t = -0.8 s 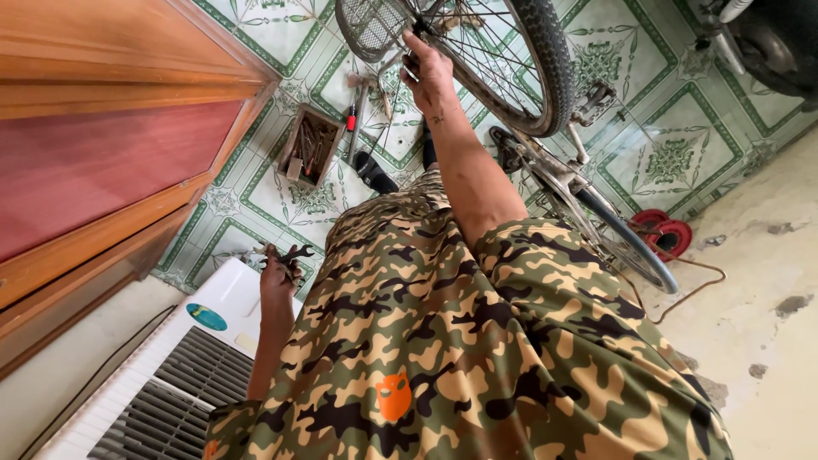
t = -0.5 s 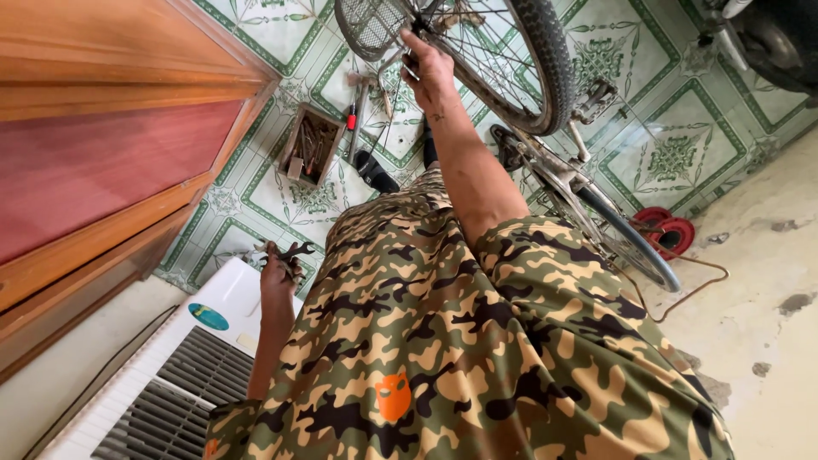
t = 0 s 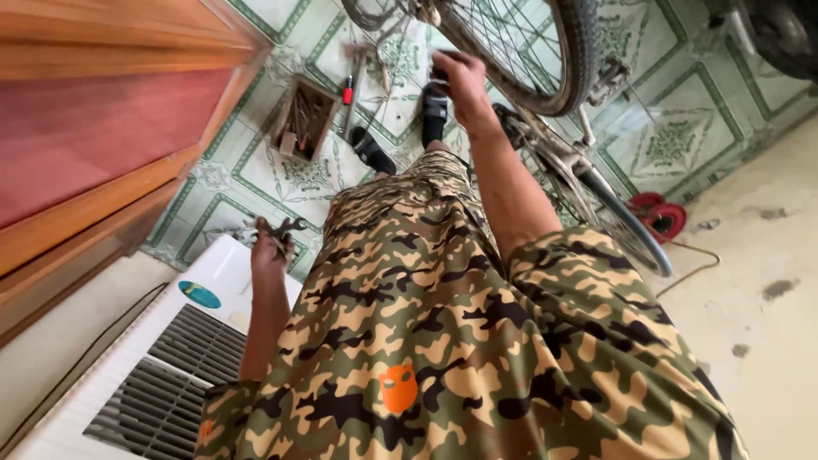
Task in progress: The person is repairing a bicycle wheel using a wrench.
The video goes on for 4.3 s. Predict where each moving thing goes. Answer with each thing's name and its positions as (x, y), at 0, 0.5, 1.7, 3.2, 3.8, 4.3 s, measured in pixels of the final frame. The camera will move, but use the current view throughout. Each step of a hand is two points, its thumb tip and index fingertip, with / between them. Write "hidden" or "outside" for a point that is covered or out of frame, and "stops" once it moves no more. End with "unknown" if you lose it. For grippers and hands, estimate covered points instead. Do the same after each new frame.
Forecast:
bunch of metal wrenches: (277, 233) (281, 184) (362, 154) (332, 124) (376, 104) (437, 77)
left hand: (262, 215)/(288, 218) (271, 162)/(283, 167) (374, 135)/(362, 136) (343, 114)/(334, 115) (358, 52)/(351, 46) outside
right hand: (439, 52)/(436, 52) (496, 211)/(494, 210) (483, 286)/(480, 286) (383, 143)/(384, 138) (438, 81)/(447, 71) unknown

